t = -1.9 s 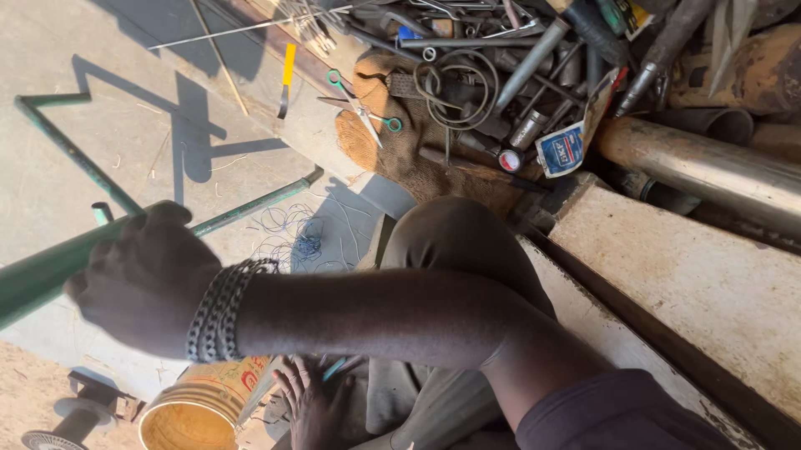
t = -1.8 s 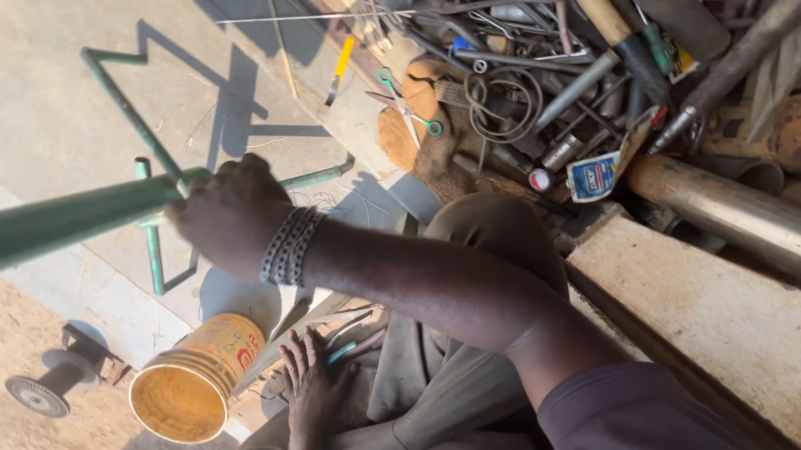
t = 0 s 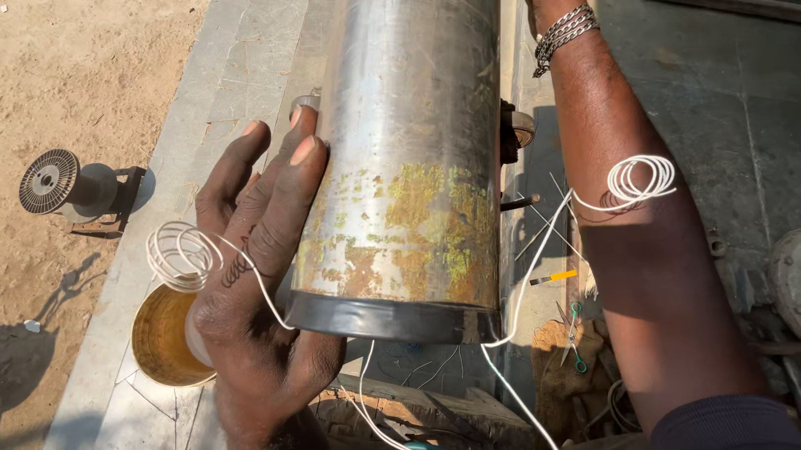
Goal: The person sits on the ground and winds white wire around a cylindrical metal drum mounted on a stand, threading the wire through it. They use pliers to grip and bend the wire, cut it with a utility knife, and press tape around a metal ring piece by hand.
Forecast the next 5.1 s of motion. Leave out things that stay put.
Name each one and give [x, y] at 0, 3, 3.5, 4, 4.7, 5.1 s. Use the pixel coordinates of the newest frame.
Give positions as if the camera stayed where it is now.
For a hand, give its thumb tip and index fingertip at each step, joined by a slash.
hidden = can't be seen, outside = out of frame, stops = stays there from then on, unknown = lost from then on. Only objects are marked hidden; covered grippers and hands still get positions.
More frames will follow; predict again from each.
white wire lead: [519, 400] [519, 400] [519, 400] [519, 400] [519, 400] [574, 414]
left hand: [354, 264]/[310, 151] [619, 9]/outside [605, 8]/outside outside outside [548, 449]/[561, 418]

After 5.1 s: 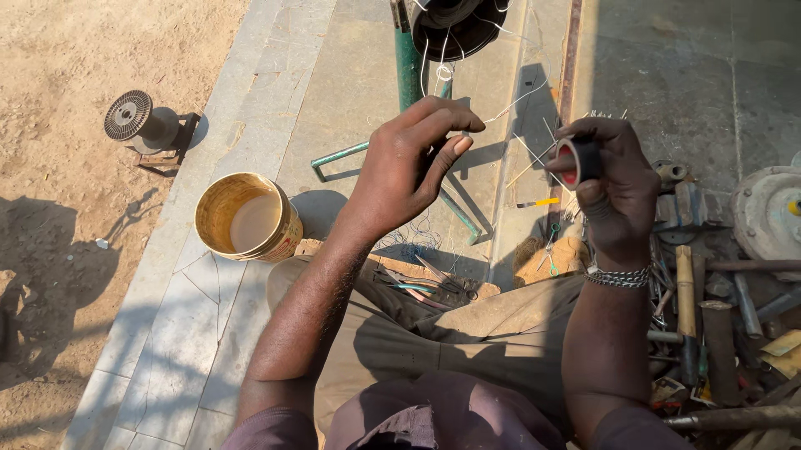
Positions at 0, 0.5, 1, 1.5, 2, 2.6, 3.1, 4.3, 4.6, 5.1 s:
black electrical tape roll: [577, 162] [526, 33] [571, 64] [448, 89] [449, 82] [449, 88] [462, 75] [476, 84] [480, 73] [485, 97]
white wire lead: [482, 122] [451, 69] [440, 93] [451, 76] [449, 75] [449, 76] [450, 79] [464, 85] [465, 84] [462, 94]
left hand: [468, 145]/[475, 127] [424, 83]/[424, 69] [412, 105]/[421, 95] [424, 79]/[421, 60] [422, 77]/[426, 47] [424, 79]/[431, 45] [426, 79]/[431, 49] [454, 94]/[449, 78] [445, 96]/[442, 82] [433, 107]/[447, 93]
right hand: [580, 189]/[550, 168] [526, 65]/[503, 37] [583, 99]/[560, 61] [445, 109]/[442, 107] [446, 106]/[446, 94] [444, 112]/[453, 101] [454, 102]/[463, 93] [474, 110]/[484, 96] [474, 102]/[488, 91] [478, 115]/[490, 110]

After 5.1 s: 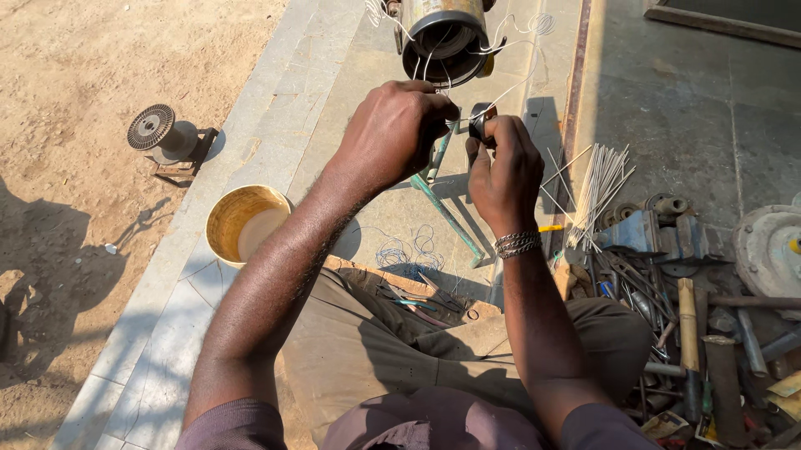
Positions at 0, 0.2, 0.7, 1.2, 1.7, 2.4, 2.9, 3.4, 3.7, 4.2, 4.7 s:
black electrical tape roll: [482, 122] [449, 189] [519, 162] [460, 96] [480, 76] [489, 81] [461, 145] [458, 124] [452, 127] [446, 123] [458, 122]
white wire lead: [463, 120] [455, 157] [449, 122] [468, 126] [459, 105] [464, 104] [460, 113] [450, 126] [445, 119] [445, 110] [441, 111]
left hand: [433, 129]/[447, 117] [440, 142]/[449, 130] [421, 105]/[423, 94] [446, 137]/[448, 131] [422, 127]/[440, 107] [433, 110]/[451, 86] [461, 135]/[489, 69] [432, 129]/[447, 103] [426, 116]/[427, 106] [427, 101]/[434, 72] [424, 102]/[435, 70]
right hand: [475, 138]/[486, 134] [454, 189]/[459, 196] [529, 174]/[530, 168] [482, 92]/[470, 96] [498, 72]/[487, 78] [501, 76]/[489, 83] [471, 148]/[497, 105] [461, 132]/[487, 92] [454, 135]/[480, 97] [445, 138]/[479, 93] [456, 136]/[502, 84]

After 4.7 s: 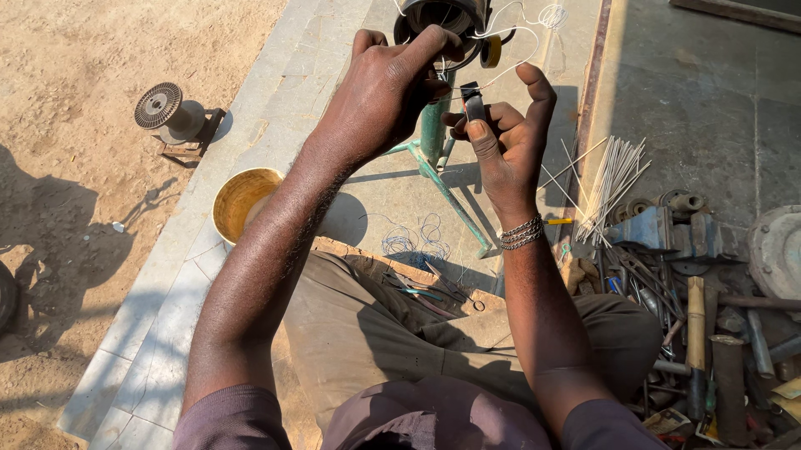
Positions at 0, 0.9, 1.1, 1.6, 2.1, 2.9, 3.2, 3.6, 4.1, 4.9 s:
black electrical tape roll: [473, 106] [479, 125] [484, 61] [472, 119] [466, 81] [466, 78] [467, 109] [490, 118] [461, 115] [478, 83]
white wire lead: [457, 94] [465, 99] [466, 94] [477, 94] [474, 85] [473, 78] [479, 98] [471, 99] [479, 88] [485, 90]
left hand: [439, 84]/[452, 50] [448, 111]/[451, 98] [453, 113]/[455, 97] [456, 111]/[457, 93] [458, 110]/[466, 92] [458, 107]/[468, 84] [453, 108]/[457, 92] [448, 109]/[456, 101] [457, 109]/[460, 100] [465, 110]/[471, 93]
right hand: [471, 121]/[522, 68] [468, 155]/[548, 97] [472, 92]/[531, 31] [462, 144]/[507, 95] [470, 62]/[524, 22] [470, 59]/[517, 21] [463, 131]/[523, 88] [488, 138]/[546, 101] [490, 63]/[531, 33] [486, 65]/[539, 39]

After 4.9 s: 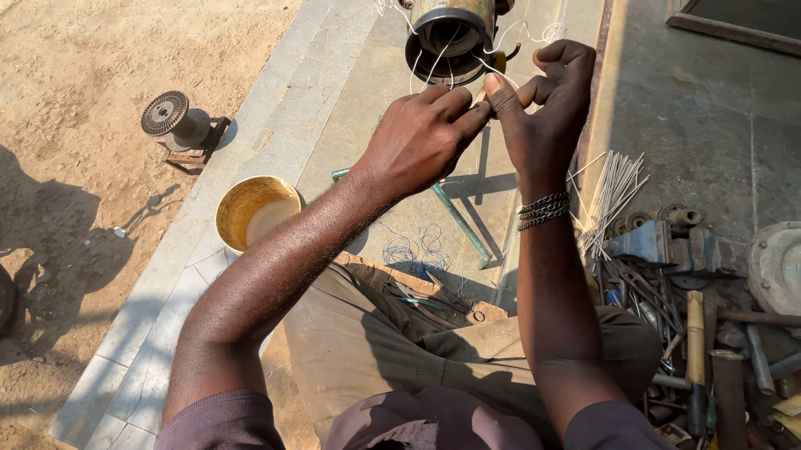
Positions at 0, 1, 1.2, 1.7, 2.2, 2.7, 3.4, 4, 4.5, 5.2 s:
black electrical tape roll: [484, 100] [496, 104] [489, 126] [488, 95] [473, 140] [484, 148] [486, 154] [490, 61] stops
white wire lead: [491, 106] [495, 111] [496, 116] [487, 111] [498, 106] [503, 104] [471, 95] [460, 86] [451, 90] [457, 98]
left hand: [471, 126]/[477, 109] [476, 131]/[480, 116] [477, 127]/[474, 124] [477, 129]/[473, 117] [483, 121]/[476, 108] [499, 104]/[482, 78] [448, 93]/[454, 83] [448, 94]/[439, 79] [441, 100]/[428, 90] [446, 104]/[437, 95]
right hand: [491, 82]/[543, 58] [494, 89]/[546, 59] [504, 107]/[559, 89] [486, 84]/[540, 51] [491, 127]/[479, 98] [481, 134]/[485, 124] [473, 146]/[483, 119] [527, 78]/[575, 55] [456, 97]/[457, 89] [462, 93]/[471, 96]

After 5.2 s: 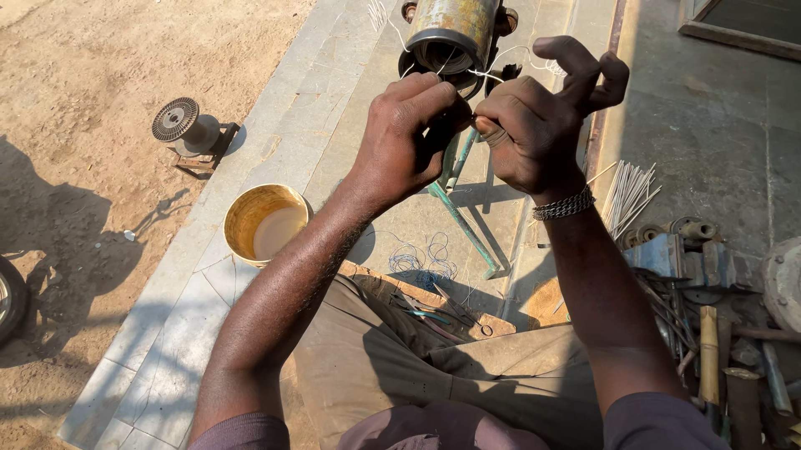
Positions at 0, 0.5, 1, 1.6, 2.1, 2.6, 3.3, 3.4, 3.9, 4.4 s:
yellow-handled utility blade: [563, 246] [563, 246] [563, 246] [563, 246] [563, 246] [564, 251] [431, 208] [441, 231] [435, 254] [447, 279]
white wire lead: [473, 116] [478, 121] [451, 147] stops
left hand: [461, 121]/[453, 112] [465, 127]/[458, 117] [439, 194]/[439, 187] [360, 267]/[353, 258] unknown
right hand: [477, 109]/[486, 112] [482, 107]/[484, 113] [588, 105]/[593, 96] [621, 276]/[627, 265] [553, 304]/[554, 287] [517, 273]/[527, 265] [490, 281]/[470, 245] [493, 287]/[474, 260] [477, 257]/[469, 245] [462, 255]/[455, 253]

